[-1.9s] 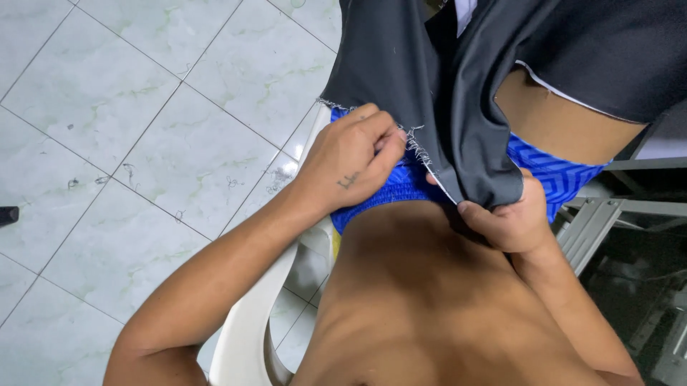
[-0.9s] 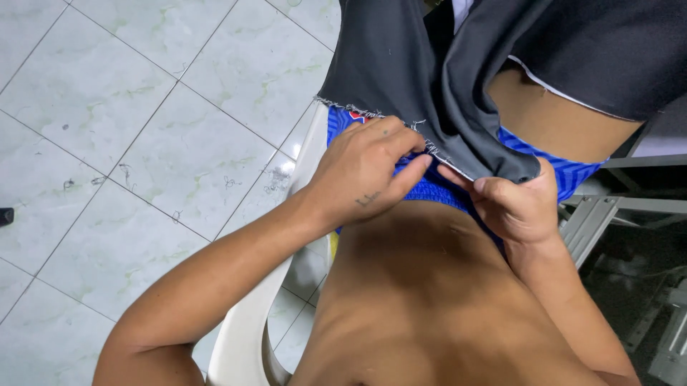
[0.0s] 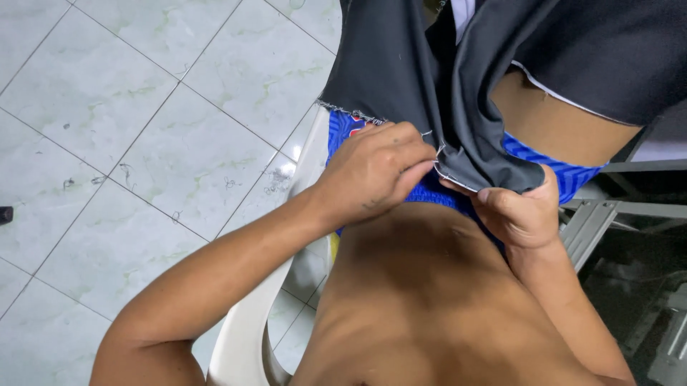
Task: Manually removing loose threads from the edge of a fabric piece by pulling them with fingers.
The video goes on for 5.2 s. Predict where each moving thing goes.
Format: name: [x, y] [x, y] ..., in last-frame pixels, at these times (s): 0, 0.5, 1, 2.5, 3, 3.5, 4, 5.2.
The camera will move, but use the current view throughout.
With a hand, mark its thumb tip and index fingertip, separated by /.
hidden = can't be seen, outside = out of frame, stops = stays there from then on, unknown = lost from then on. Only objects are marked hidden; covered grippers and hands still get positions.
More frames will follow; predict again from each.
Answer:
left hand: [430, 167]/[431, 156] [428, 162]/[427, 152] [397, 133]/[377, 147] [434, 165]/[433, 156] [435, 168]/[439, 162] [419, 154]/[405, 162] [418, 156]/[409, 163] [410, 148]/[399, 155]
right hand: [465, 195]/[472, 173] [484, 196]/[474, 166] [483, 197]/[480, 168] [492, 194]/[495, 168] [482, 194]/[491, 188] stops

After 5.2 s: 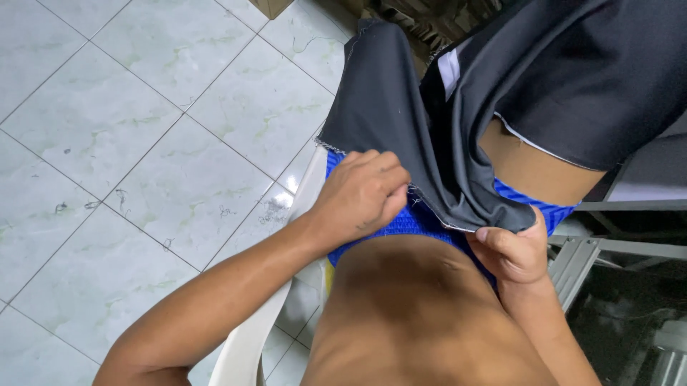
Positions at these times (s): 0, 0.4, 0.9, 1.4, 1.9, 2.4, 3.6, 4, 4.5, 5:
dark gray fabric piece with white underside: [466, 120] [464, 120] [474, 96] [485, 91] [475, 94] [468, 95] stops
left hand: [405, 184]/[395, 191] [411, 192]/[411, 178] [401, 158]/[405, 151] [387, 158]/[392, 153] [401, 159]/[402, 158] [397, 166]/[397, 155] [382, 162]/[373, 168] [385, 167]/[378, 172] [382, 160]/[377, 161] [405, 165]/[415, 165]
right hand: [472, 233]/[475, 223] [478, 233]/[468, 211] [406, 212]/[384, 199] [445, 157]/[438, 150] [444, 174]/[444, 169] [450, 182]/[450, 172] [475, 184]/[468, 162] [480, 184]/[471, 162] [481, 182]/[470, 156] [476, 157]/[488, 155]

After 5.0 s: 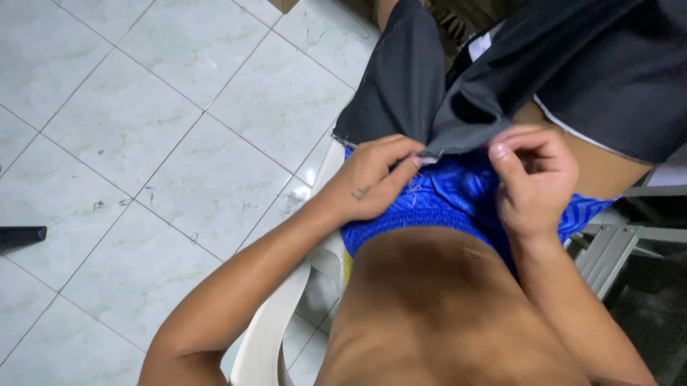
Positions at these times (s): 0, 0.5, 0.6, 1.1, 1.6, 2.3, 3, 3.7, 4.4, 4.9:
dark gray fabric piece with white underside: [481, 84] [476, 98] [478, 96] [480, 99] [480, 101] [477, 100] stops
left hand: [421, 159]/[430, 158] [402, 161]/[413, 166] [395, 148]/[406, 155] [437, 173]/[438, 164] [441, 171]/[436, 170] [422, 169]/[430, 158] [403, 150]/[403, 161] [428, 174]/[432, 176] [422, 179]/[422, 177] [429, 176]/[429, 175]
right hand: [495, 148]/[508, 146] [446, 163]/[440, 166] [455, 159]/[447, 166] [461, 157]/[448, 164] [460, 160]/[446, 167] [473, 158]/[459, 164] [443, 183]/[447, 171] [440, 187]/[445, 177] [441, 183]/[441, 180] [448, 183]/[448, 181]

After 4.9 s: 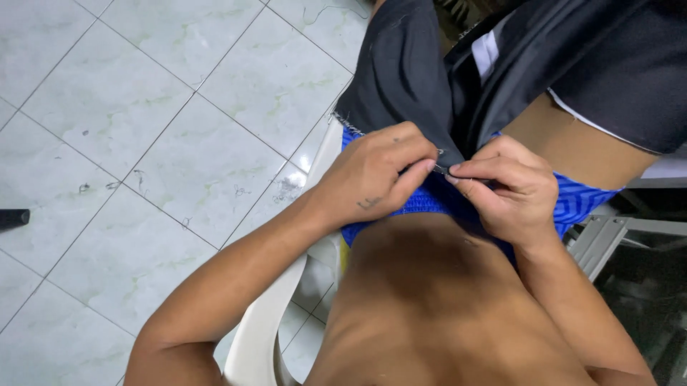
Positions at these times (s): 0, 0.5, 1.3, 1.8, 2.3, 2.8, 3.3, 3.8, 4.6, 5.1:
left hand: [433, 163]/[434, 162] [422, 158]/[418, 163] [408, 148]/[400, 148] [414, 157]/[409, 151] [413, 164]/[409, 162] [378, 142]/[372, 145] [422, 151]/[420, 145] [428, 156]/[419, 154] [427, 174]/[415, 176] [427, 166]/[416, 171]
right hand: [451, 171]/[452, 169] [450, 173]/[452, 170] [458, 174]/[466, 171] [463, 173]/[471, 171] [462, 174]/[470, 172] [470, 171]/[479, 169] [465, 200]/[475, 187] [460, 147]/[457, 145] [449, 163]/[452, 152] [452, 166]/[453, 153]

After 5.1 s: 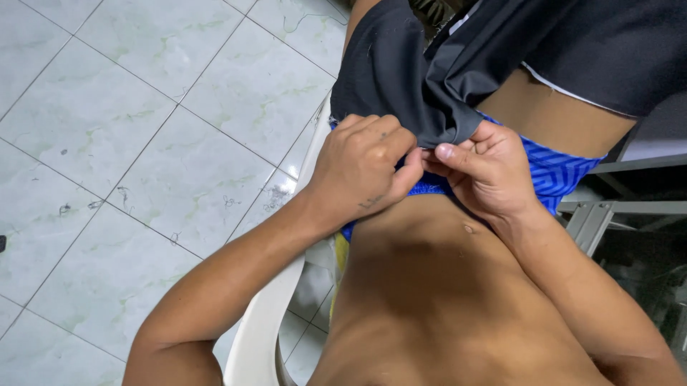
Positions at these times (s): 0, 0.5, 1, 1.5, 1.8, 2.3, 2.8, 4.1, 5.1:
left hand: [417, 145]/[406, 153] [385, 153]/[371, 164] [421, 163]/[412, 155] [407, 157]/[397, 158] [409, 158]/[397, 164] [409, 149]/[405, 150] [406, 149]/[400, 146] [394, 140]/[387, 142] [416, 151]/[412, 146]
right hand: [441, 149]/[441, 136] [436, 150]/[437, 141] [435, 147]/[436, 136] [436, 149]/[436, 139] [434, 153]/[434, 143] [447, 147]/[444, 138] [453, 146]/[449, 136] [465, 142]/[457, 132] [467, 139]/[461, 130]

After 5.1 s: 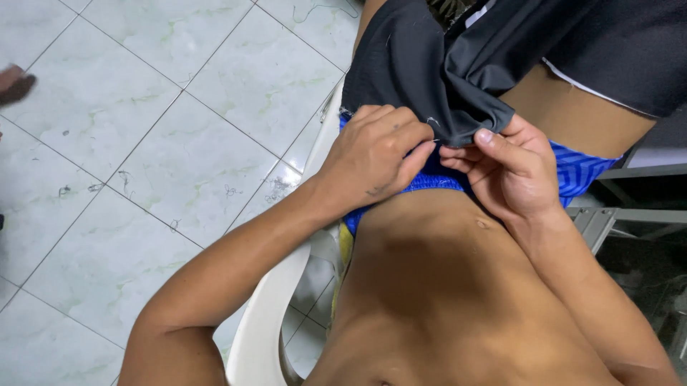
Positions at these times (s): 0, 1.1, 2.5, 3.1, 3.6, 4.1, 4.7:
left hand: [429, 146]/[425, 141] [425, 144]/[407, 154] [411, 144]/[401, 149] [380, 135]/[369, 141] [416, 141]/[406, 145] [410, 141]/[396, 145] [418, 145]/[403, 151]
right hand: [480, 137]/[475, 127] [473, 129]/[463, 125] [502, 135]/[483, 106] [506, 136]/[484, 105] [506, 135]/[477, 106] [505, 135]/[481, 110] [507, 135]/[483, 111]

